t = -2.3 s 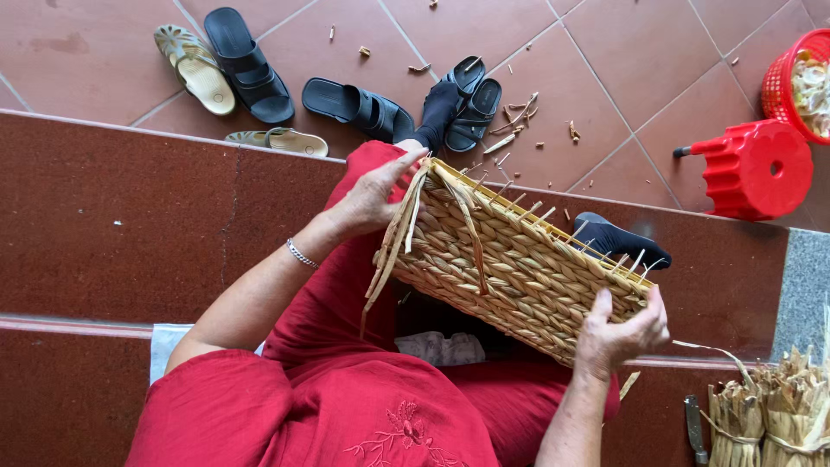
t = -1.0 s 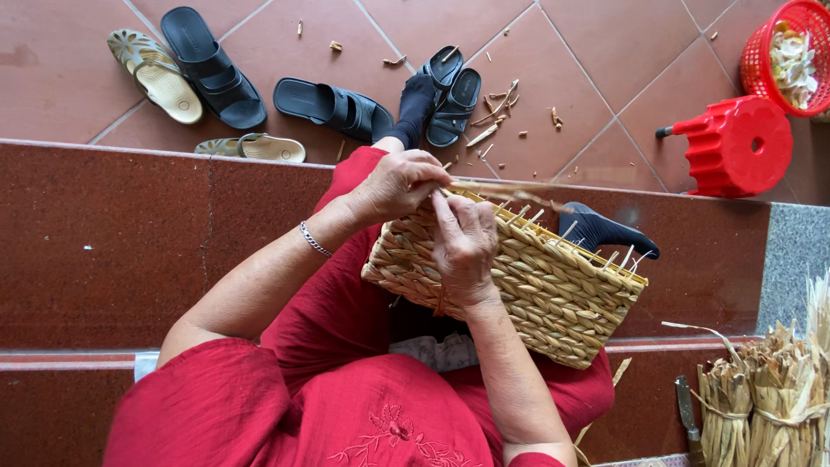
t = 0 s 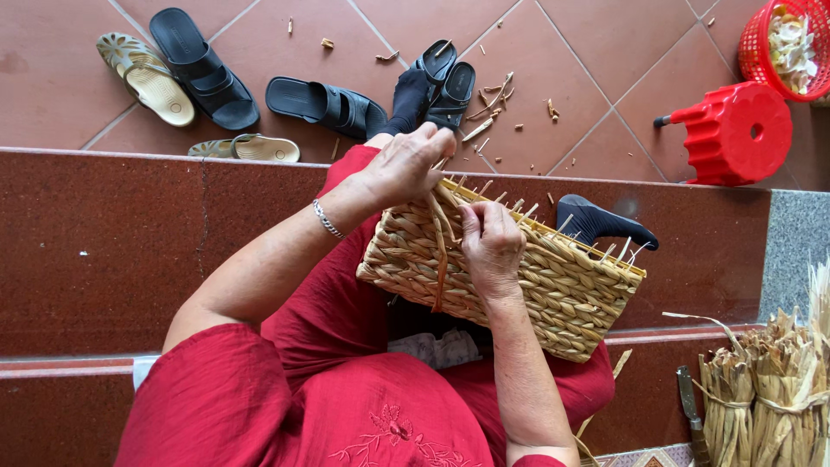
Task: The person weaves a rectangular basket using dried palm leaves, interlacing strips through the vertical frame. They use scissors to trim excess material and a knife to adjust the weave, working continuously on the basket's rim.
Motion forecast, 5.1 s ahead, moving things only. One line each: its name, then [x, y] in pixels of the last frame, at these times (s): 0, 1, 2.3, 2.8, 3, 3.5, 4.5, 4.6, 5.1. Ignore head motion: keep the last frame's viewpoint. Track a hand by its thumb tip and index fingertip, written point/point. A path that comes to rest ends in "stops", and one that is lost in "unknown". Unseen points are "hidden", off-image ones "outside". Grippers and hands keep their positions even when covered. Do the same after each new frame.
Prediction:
rectangular woven basket: [501, 270] [500, 269] [498, 269] [501, 272] [504, 272] [500, 268] [463, 254] [449, 250] [408, 229]
left hand: [440, 167]/[447, 151] [465, 190]/[463, 177] [445, 187]/[457, 169] [439, 204]/[469, 196] [448, 219]/[480, 200] [474, 199]/[477, 187] [390, 169]/[389, 163] [378, 160]/[370, 158] [349, 125]/[336, 132]
right hand: [461, 206]/[472, 211] [476, 195]/[483, 193] [497, 231]/[508, 229] [490, 224]/[494, 214] [490, 206]/[493, 196] [497, 209]/[496, 203] [515, 277]/[519, 287] [546, 314]/[549, 320] [670, 400]/[692, 397]

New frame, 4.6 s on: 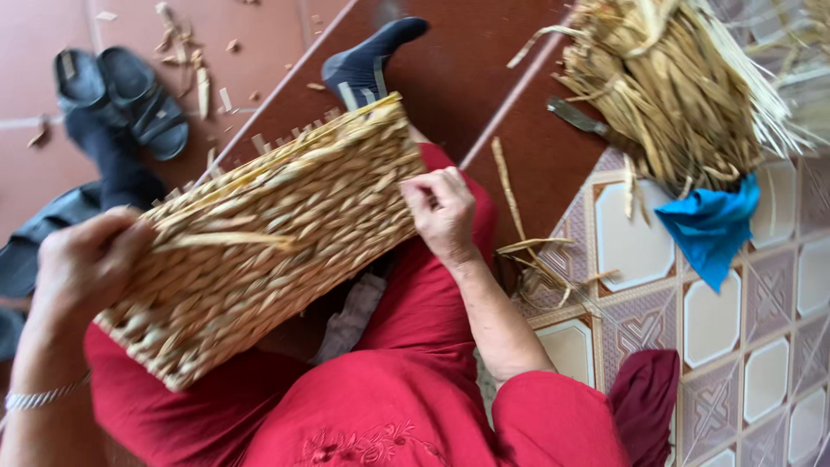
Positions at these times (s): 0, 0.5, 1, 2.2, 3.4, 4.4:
rectangular woven basket: [266, 240] [241, 247] [242, 230] [277, 252] [277, 252] [282, 221]
small tied bundle of dried palm leaves: [687, 71] [687, 71] [673, 76] [552, 215] [553, 180] [553, 180]
long dried palm leaf strip: hidden hidden hidden hidden [407, 192] [383, 144]
left hand: [147, 227]/[145, 230] [91, 228]/[95, 242] [124, 245]/[148, 251] [445, 197]/[434, 180] [301, 241]/[298, 233] [222, 184]/[213, 178]
right hand: [406, 182]/[413, 184] [579, 113]/[592, 92] [608, 80]/[660, 18] [488, 214]/[520, 176] [328, 237]/[314, 229] [264, 159]/[273, 154]

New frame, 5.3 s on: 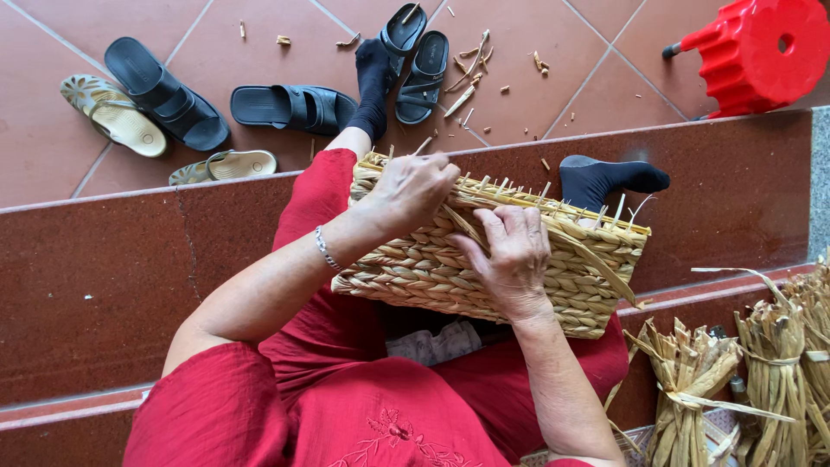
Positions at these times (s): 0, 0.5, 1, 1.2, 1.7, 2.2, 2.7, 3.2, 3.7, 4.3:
rectangular woven basket: [486, 253] [488, 254] [481, 248] [485, 250] [469, 250] [418, 228] [476, 254] stops
small tied bundle of dried palm leaves: [685, 396] [685, 396] [685, 396] [685, 396] [685, 396] [671, 454] [669, 453] [671, 449] outside [697, 460]
long dried palm leaf strip: [568, 241] [571, 243] [569, 272] [579, 303] [493, 243] [476, 251] [539, 277] stops
long dried palm leaf strip: hidden hidden hidden hidden hidden hidden hidden hidden [589, 184] [515, 214]
left hand: [441, 195]/[447, 179] [434, 198]/[466, 191] [463, 195]/[454, 188] [443, 206]/[448, 198] [427, 180]/[436, 165] [366, 147]/[369, 139] [453, 221]/[463, 222] [621, 345]/[600, 325] [494, 66]/[488, 83] [382, 258]/[393, 241]
right hand: [459, 238]/[479, 214] [477, 219]/[486, 210] [485, 193]/[498, 197] [484, 193]/[505, 202] [503, 230]/[523, 230] [621, 368]/[688, 378] [634, 371]/[675, 389] [611, 348]/[642, 366] [623, 412]/[661, 402] [619, 177]/[586, 153]

